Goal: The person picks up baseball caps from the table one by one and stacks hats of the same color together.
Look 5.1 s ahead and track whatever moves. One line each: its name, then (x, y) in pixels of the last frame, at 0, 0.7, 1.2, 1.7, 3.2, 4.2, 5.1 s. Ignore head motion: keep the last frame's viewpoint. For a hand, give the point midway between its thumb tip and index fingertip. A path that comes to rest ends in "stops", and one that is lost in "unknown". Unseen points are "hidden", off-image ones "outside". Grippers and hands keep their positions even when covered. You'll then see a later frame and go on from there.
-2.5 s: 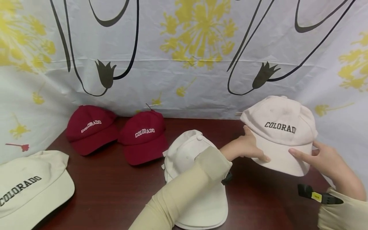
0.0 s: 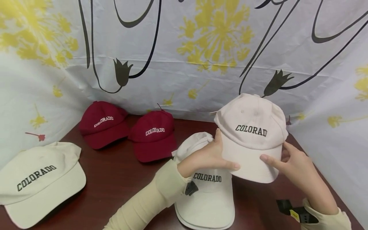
white COLORADO baseball cap: (251, 136) (238, 138) (218, 145) (212, 150) (200, 178) (201, 182) (201, 182)
left hand: (231, 144) (221, 148) (206, 154) (200, 159) (189, 181) (189, 188) (189, 190)
right hand: (272, 149) (259, 149) (243, 153) (237, 158) (225, 175) (225, 189) (227, 188)

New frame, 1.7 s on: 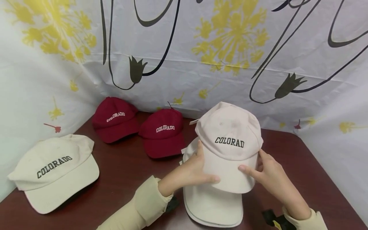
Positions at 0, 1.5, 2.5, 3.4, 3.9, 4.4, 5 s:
white COLORADO baseball cap: (229, 147) (216, 173) (217, 178) (216, 178) (216, 178) (219, 175) (219, 175)
left hand: (212, 157) (199, 179) (199, 185) (199, 187) (198, 183) (193, 171) (179, 159)
right hand: (248, 158) (235, 175) (234, 189) (236, 187) (236, 184) (248, 178) (246, 166)

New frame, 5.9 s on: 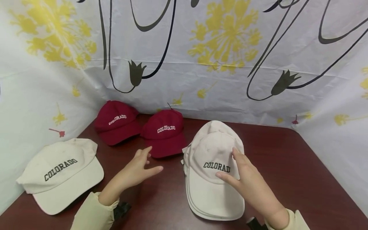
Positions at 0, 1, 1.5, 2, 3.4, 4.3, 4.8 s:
left hand: (160, 157) (144, 160) (133, 158) (119, 162) (85, 173) (70, 178) (64, 183)
right hand: (230, 159) (193, 160) (175, 156) (160, 154) (130, 162) (115, 175) (110, 170)

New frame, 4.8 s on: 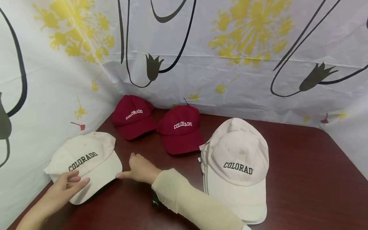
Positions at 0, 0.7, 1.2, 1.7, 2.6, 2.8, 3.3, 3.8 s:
cream COLORADO baseball cap: (85, 165) (85, 165) (85, 165) (87, 164) (91, 160) (92, 159) (102, 152) (115, 145)
left hand: (85, 175) (75, 180) (77, 180) (81, 178) (74, 171) (76, 168) (88, 158) (99, 150)
right hand: (128, 166) (122, 166) (116, 164) (115, 166) (117, 164) (119, 161) (126, 155) (138, 148)

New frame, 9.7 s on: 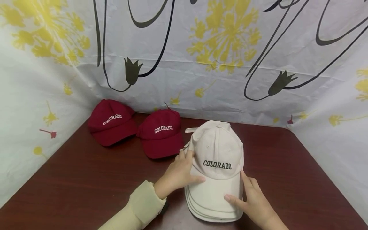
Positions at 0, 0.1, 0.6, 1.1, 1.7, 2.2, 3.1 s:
left hand: (202, 166) (202, 166) (199, 165) (193, 162) (178, 157) (167, 153) (154, 147)
right hand: (237, 182) (237, 182) (237, 181) (229, 176) (205, 167) (187, 156) (169, 139)

